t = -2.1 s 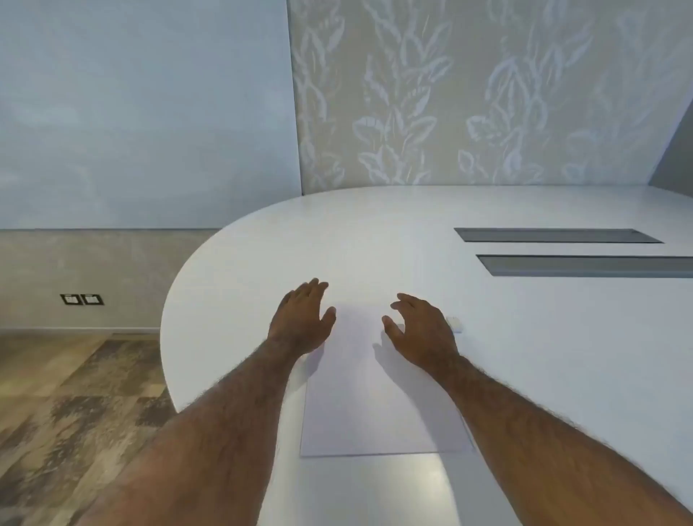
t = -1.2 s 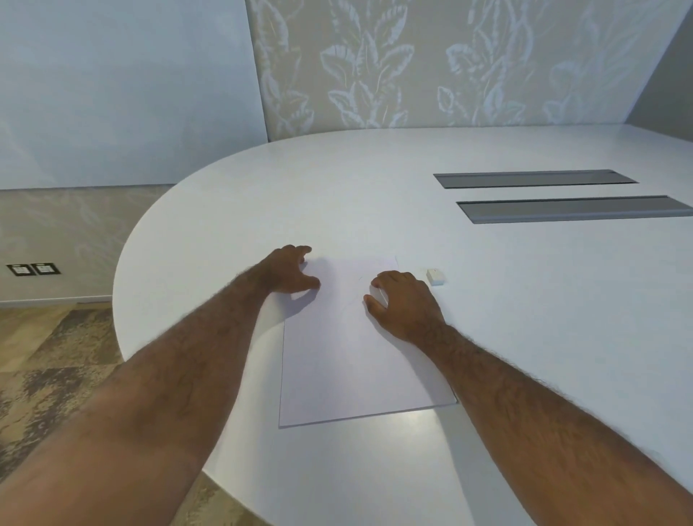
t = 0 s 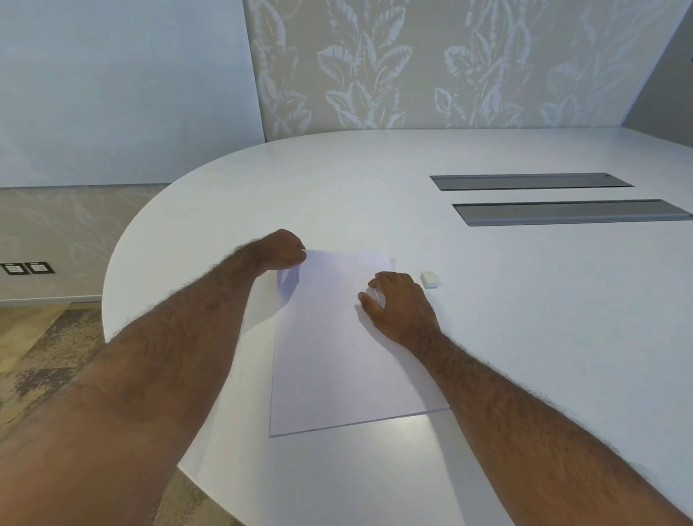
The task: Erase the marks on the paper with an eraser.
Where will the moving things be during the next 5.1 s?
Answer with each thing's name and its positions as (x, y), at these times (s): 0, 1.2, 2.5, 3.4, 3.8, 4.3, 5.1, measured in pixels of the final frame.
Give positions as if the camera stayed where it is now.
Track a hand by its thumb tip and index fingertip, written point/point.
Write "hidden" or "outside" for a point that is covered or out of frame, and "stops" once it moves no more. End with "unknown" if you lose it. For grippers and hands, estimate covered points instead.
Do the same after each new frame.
stack of white paper sheets: (349, 336) (387, 380) (385, 382) (380, 388) (381, 388) (384, 388) (388, 387)
small white eraser: (430, 280) (318, 320) (304, 346) (313, 330) (313, 328) (327, 314) (319, 336)
left hand: (293, 259)/(295, 267) (271, 342)/(285, 332) (314, 380)/(285, 328) (315, 380)/(285, 329) (314, 381)/(286, 328) (313, 381)/(287, 329) (347, 374)/(293, 310)
right hand: (364, 295)/(371, 289) (314, 327)/(318, 318) (299, 355)/(305, 342) (307, 337)/(314, 329) (307, 336)/(315, 328) (322, 318)/(328, 313) (316, 344)/(313, 332)

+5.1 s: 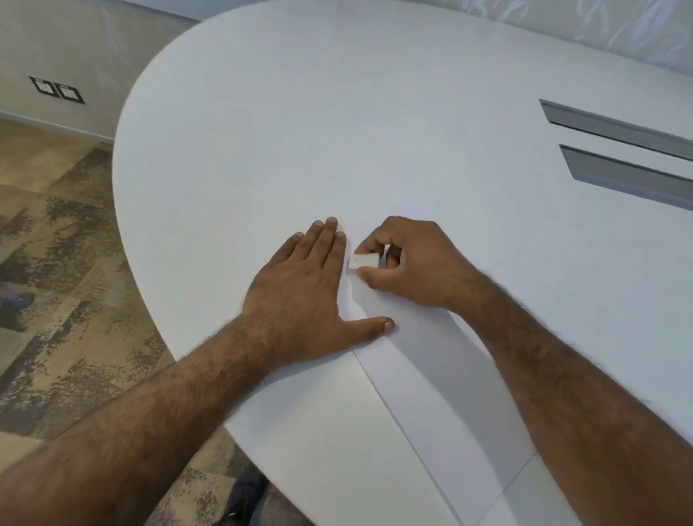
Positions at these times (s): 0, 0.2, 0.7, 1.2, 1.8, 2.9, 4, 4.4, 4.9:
stack of white paper sheets: (435, 347) (436, 345) (424, 338) (422, 338) (425, 340) (421, 339) (424, 339) stops
small white eraser: (365, 260) (365, 247) (378, 244) (369, 244) (384, 262) (372, 255) (383, 262) (381, 296) (377, 304)
left hand: (389, 316)/(340, 220) (388, 314)/(339, 220) (390, 319)/(341, 225) (388, 319)/(341, 224) (389, 319)/(341, 225) (388, 318)/(342, 222) (389, 319)/(358, 227) (391, 320)/(364, 232) (393, 325)/(363, 233)
right hand: (357, 268)/(357, 253) (357, 257)/(359, 244) (368, 253)/(372, 242) (363, 251)/(363, 239) (374, 269)/(372, 252) (359, 263)/(363, 250) (374, 274)/(374, 258) (370, 302)/(370, 284) (369, 310)/(365, 289)

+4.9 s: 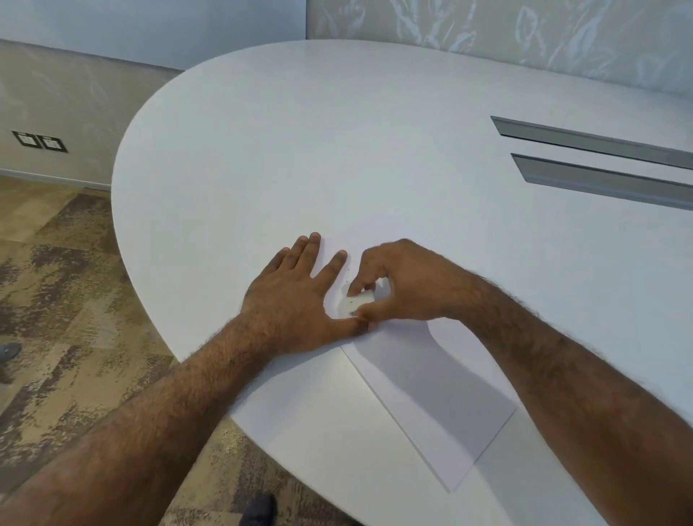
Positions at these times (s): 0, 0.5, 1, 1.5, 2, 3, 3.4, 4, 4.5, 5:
small white eraser: (360, 302) (358, 286) (370, 290) (366, 300) (360, 299) (397, 260) (391, 259) (384, 243) (392, 234) (414, 225)
left hand: (374, 318)/(342, 242) (374, 318)/(343, 242) (375, 318)/(342, 242) (374, 319)/(342, 243) (375, 319)/(343, 242) (372, 318)/(334, 236) (384, 309)/(341, 231) (385, 308)/(344, 231) (385, 309)/(343, 231) (385, 308)/(350, 230)
right hand: (353, 307)/(348, 290) (352, 296)/(349, 279) (365, 298)/(358, 284) (359, 311)/(356, 292) (356, 305)/(351, 289) (391, 266)/(392, 256) (381, 264)/(386, 255) (371, 245)/(377, 242) (380, 235)/(386, 239) (407, 229)/(411, 223)

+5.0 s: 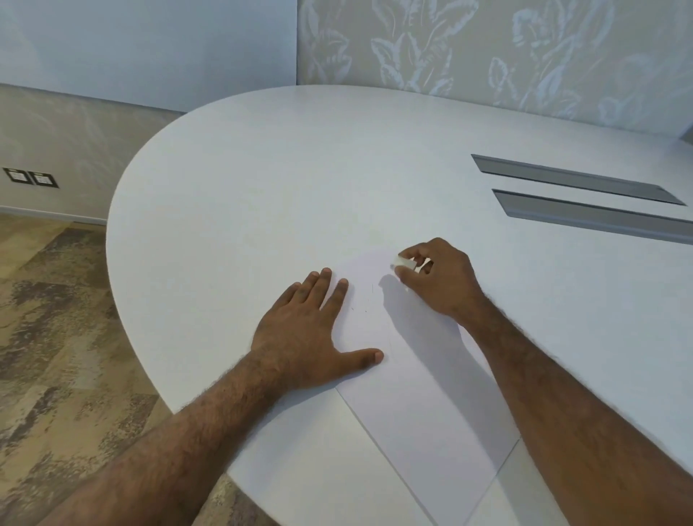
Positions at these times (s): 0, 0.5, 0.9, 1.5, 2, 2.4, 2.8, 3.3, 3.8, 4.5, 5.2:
small white eraser: (404, 264) (383, 295) (381, 282) (384, 310) (380, 314) (378, 309) (374, 333) (394, 321) (400, 298) (407, 288) (386, 289)
left hand: (379, 348)/(343, 270) (387, 339)/(350, 274) (389, 339)/(358, 275) (389, 339)/(357, 274) (395, 348)/(357, 273) (396, 352)/(358, 276) (396, 353)/(356, 275) (395, 360)/(356, 276) (389, 359)/(366, 276) (390, 361)/(366, 278) (391, 356)/(363, 273)
right hand: (397, 267)/(401, 261) (375, 301)/(376, 290) (370, 285)/(374, 275) (375, 314)/(378, 304) (374, 317)/(374, 304) (368, 318)/(370, 303) (372, 341)/(367, 324) (390, 330)/(390, 318) (390, 300)/(395, 295) (400, 287)/(408, 287) (376, 289)/(384, 288)

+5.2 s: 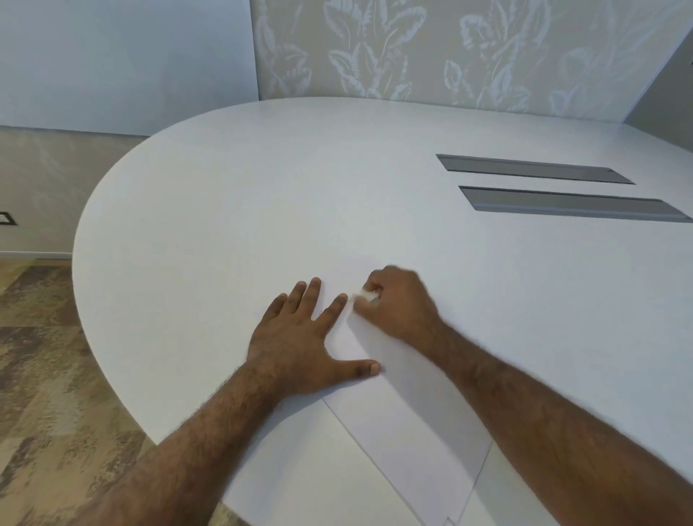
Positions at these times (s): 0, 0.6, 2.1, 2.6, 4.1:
small white eraser: (366, 295) (381, 300) (409, 278) (406, 279) (423, 283)
left hand: (376, 362)/(342, 282) (372, 357)/(328, 279) (379, 306)/(349, 267) (367, 318)/(332, 277) (325, 288)/(284, 290)
right hand: (356, 297)/(364, 295) (376, 302)/(379, 303) (409, 271)/(407, 283) (410, 273)/(403, 283) (425, 282)/(426, 293)

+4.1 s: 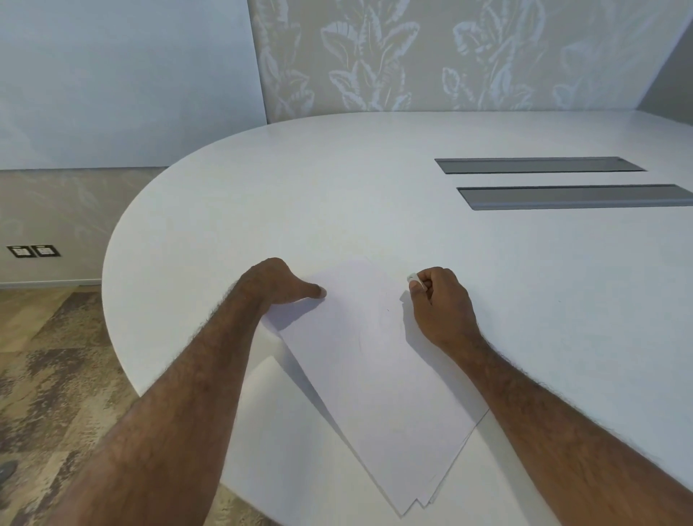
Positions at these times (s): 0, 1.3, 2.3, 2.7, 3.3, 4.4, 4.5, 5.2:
stack of white paper sheets: (377, 363) (359, 381) (370, 397) (369, 394) (362, 390) stops
small white eraser: (415, 281) (418, 303) (336, 329) (321, 347) (322, 346) (351, 336) (336, 373) (344, 371)
left hand: (322, 290)/(284, 294) (298, 287)/(312, 272) (338, 298)/(323, 283) (336, 295)/(320, 280) (294, 325)/(275, 287) (354, 420)/(315, 320) (353, 420)/(317, 322) (352, 419)/(324, 325)
right hand: (416, 280)/(419, 290) (416, 300)/(420, 305) (326, 340)/(330, 330) (314, 358)/(319, 349) (313, 355)/(318, 346) (340, 346)/(346, 337) (332, 385)/(334, 372) (337, 378)/(343, 364)

